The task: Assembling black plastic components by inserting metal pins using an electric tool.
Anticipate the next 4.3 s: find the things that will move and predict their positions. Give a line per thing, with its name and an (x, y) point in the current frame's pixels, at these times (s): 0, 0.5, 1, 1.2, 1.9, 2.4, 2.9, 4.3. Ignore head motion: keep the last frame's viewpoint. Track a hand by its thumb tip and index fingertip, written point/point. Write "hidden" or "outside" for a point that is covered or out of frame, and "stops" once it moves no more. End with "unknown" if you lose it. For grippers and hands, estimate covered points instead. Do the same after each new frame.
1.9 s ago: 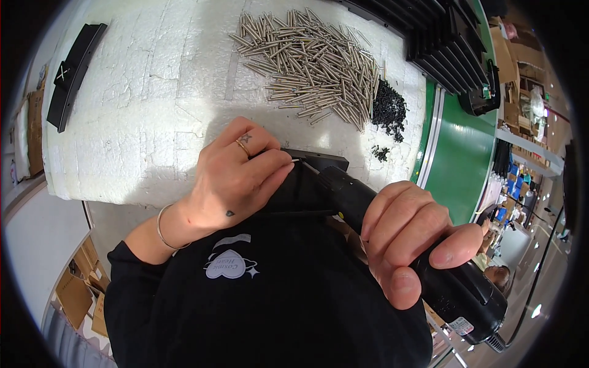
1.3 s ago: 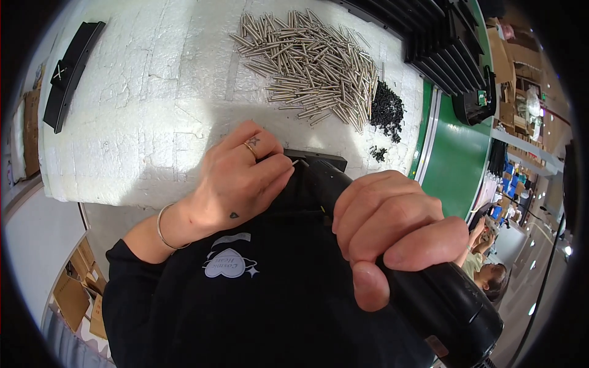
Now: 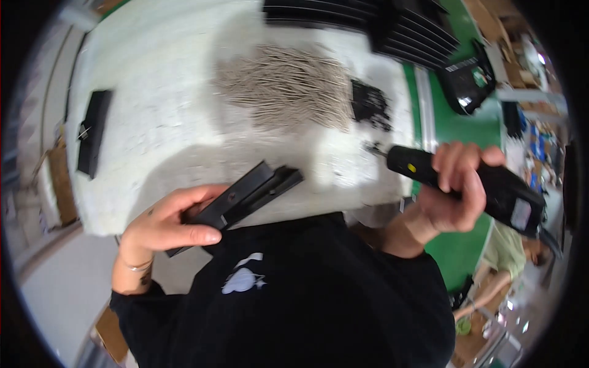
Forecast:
black electric screwdriver: (465, 182) (462, 160) (477, 175) (483, 181) (488, 182) (488, 195) (485, 185) (317, 188)
black plastic panel: (237, 202) (254, 181) (270, 174) (263, 187) stops
left hand: (220, 237)/(236, 193) (238, 189)/(241, 149) (300, 198)/(319, 144) (368, 149)/(375, 130) (383, 138)/(417, 112) (377, 153)/(419, 140) (317, 128)/(324, 124) (232, 175)/(229, 169)
right hand: (475, 178)/(491, 146) (452, 139)/(467, 120) (481, 172)/(503, 142) (489, 183)/(513, 154) (501, 193)/(523, 166) (507, 217)/(526, 189) (508, 197)/(525, 172) (307, 225)/(345, 165)

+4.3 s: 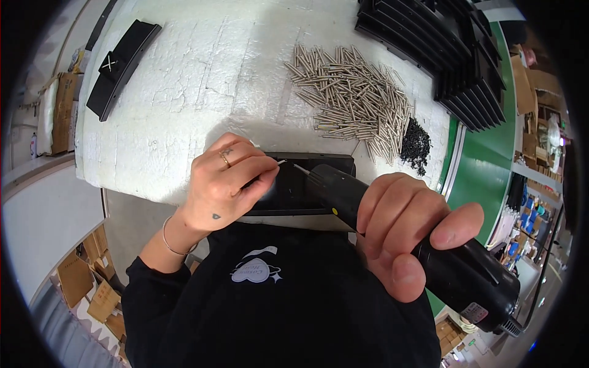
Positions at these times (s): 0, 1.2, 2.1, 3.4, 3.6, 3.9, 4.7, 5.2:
black electric screwdriver: (414, 241) (347, 258) (477, 222) (484, 257) (482, 248) (481, 247) (453, 263) (441, 263)
black plastic panel: (290, 186) (290, 186) (337, 202) stops
silver metal pin: (281, 163) (282, 169) hidden hidden (329, 190) (329, 190) hidden hidden
left hand: (269, 170)/(271, 164) (281, 183)/(279, 178) (315, 229)/(349, 192) (401, 190)/(409, 181) (404, 150)/(424, 147) (342, 149)/(350, 147) (325, 189)/(334, 184) (328, 185)/(332, 182)
right hand: (389, 266)/(448, 235) (283, 242)/(332, 231) (475, 207)/(490, 193) (485, 270)/(508, 255) (487, 261)/(509, 246) (488, 254)/(512, 236) (446, 287)/(481, 268) (414, 271)/(459, 264)

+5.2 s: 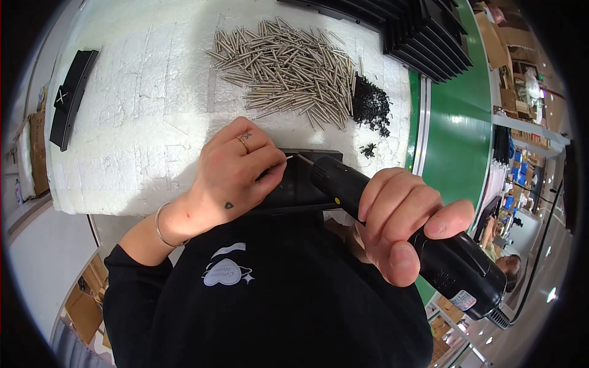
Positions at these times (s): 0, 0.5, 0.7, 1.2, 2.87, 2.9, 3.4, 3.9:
black electric screwdriver: (412, 232) (407, 234) (405, 235) (397, 211) (452, 169) (453, 170) (461, 192) (465, 216)
black plastic panel: (287, 184) (287, 184) (287, 184) (287, 184) (73, 79) (74, 76) (67, 97) (67, 97)
left hand: (276, 165)/(277, 160) (274, 162)/(280, 159) (278, 168)/(279, 163) (284, 175)/(284, 171) (86, 99)/(60, 71) (87, 99)/(61, 69) outside outside
right hand: (378, 247)/(438, 230) (372, 251)/(424, 232) (358, 246)/(412, 227) (328, 211)/(383, 173) (462, 162)/(470, 141) (463, 163)/(471, 143) (459, 181)/(474, 160) (466, 209)/(480, 189)

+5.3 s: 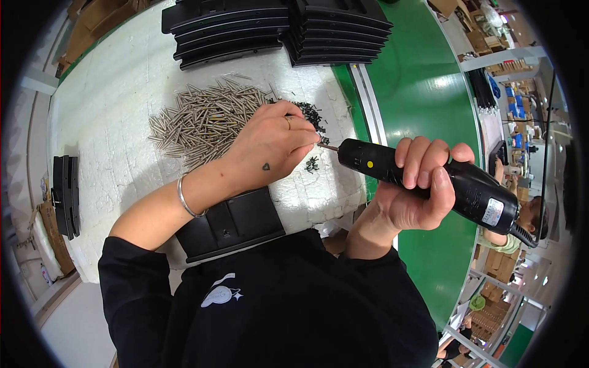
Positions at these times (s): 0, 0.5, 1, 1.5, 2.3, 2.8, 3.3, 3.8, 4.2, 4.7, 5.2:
black electric screwdriver: (431, 179) (421, 195) (380, 237) (376, 210) (290, 248) (241, 262) (235, 257) (212, 267) (206, 271) (344, 223) (381, 179)
left hand: (309, 149)/(311, 144) (308, 158)/(307, 151) (278, 188)/(280, 180) (169, 157)/(168, 151) (201, 219)/(199, 210) (202, 228)/(201, 217) (208, 226)/(204, 217) (210, 226)/(206, 220) (217, 228)/(213, 223) (221, 229)/(215, 222) (235, 215)/(228, 207)
right hand: (442, 175)/(461, 143) (434, 209)/(460, 174) (381, 261)/(412, 235) (392, 217)/(410, 177) (285, 282)/(319, 245) (237, 297)/(248, 259) (229, 279)/(238, 251) (210, 290)/(203, 269) (182, 275)/(180, 259) (290, 212)/(309, 155) (354, 164)/(387, 125)

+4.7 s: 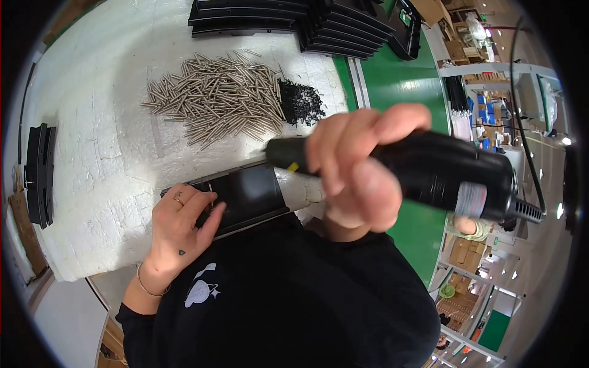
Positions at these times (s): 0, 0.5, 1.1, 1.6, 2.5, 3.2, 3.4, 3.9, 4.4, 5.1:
black electric screwdriver: (396, 168) (398, 147) (407, 172) (397, 196) (382, 194) (383, 199) (386, 202) (386, 222) (373, 200) (337, 209)
silver metal pin: hidden hidden hidden hidden hidden (239, 141) (257, 147) (259, 156) (201, 143) (208, 176)
left hand: (218, 206)/(213, 199) (239, 188)/(234, 179) (266, 164)/(269, 147) (262, 167)/(262, 160) (162, 126)/(164, 120) (233, 161)/(251, 147) (247, 173)/(255, 158) (245, 183)/(253, 171) (199, 170)/(211, 154) (197, 192)/(199, 176)
right hand: (344, 164)/(369, 114) (378, 134)/(402, 107) (419, 182)/(439, 143) (413, 225)/(447, 191) (386, 207)/(410, 173) (407, 232)/(437, 188) (407, 236)/(441, 193) (389, 264)/(432, 230) (384, 229)/(418, 192) (338, 247)/(381, 200)

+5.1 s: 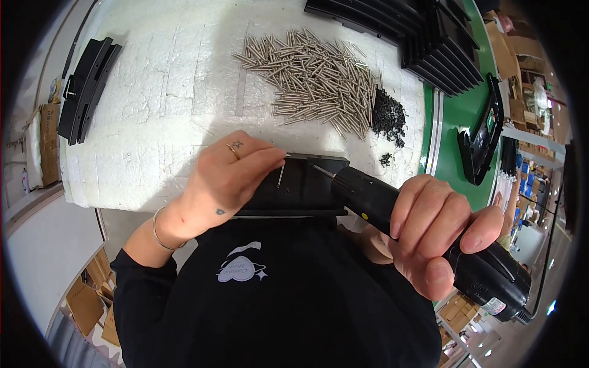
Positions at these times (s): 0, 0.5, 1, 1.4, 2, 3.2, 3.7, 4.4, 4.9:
black electric screwdriver: (434, 237) (416, 228) (414, 222) (400, 223) (407, 224) (484, 222) (471, 245) (448, 246) (465, 241)
black plastic panel: (290, 187) (290, 187) (290, 187) (290, 187) (285, 182) (290, 180) (274, 179) stops
silver metal pin: (285, 155) (292, 164) (292, 165) (293, 166) hidden hidden hidden hidden hidden
left hand: (266, 166)/(278, 152) (280, 178)/(283, 168) (278, 175)/(280, 168) (277, 177)/(278, 170) (278, 179)/(278, 173) (266, 207)/(287, 146) (340, 172)/(354, 160) (323, 169)/(337, 157) (326, 104)/(329, 104)
right hand: (423, 271)/(470, 241) (402, 260)/(451, 224) (393, 246)/(443, 217) (360, 245)/(412, 219) (334, 216)/(383, 186) (490, 232)/(511, 213) (483, 279)/(511, 255) (438, 279)/(477, 259) (460, 253)/(492, 232)

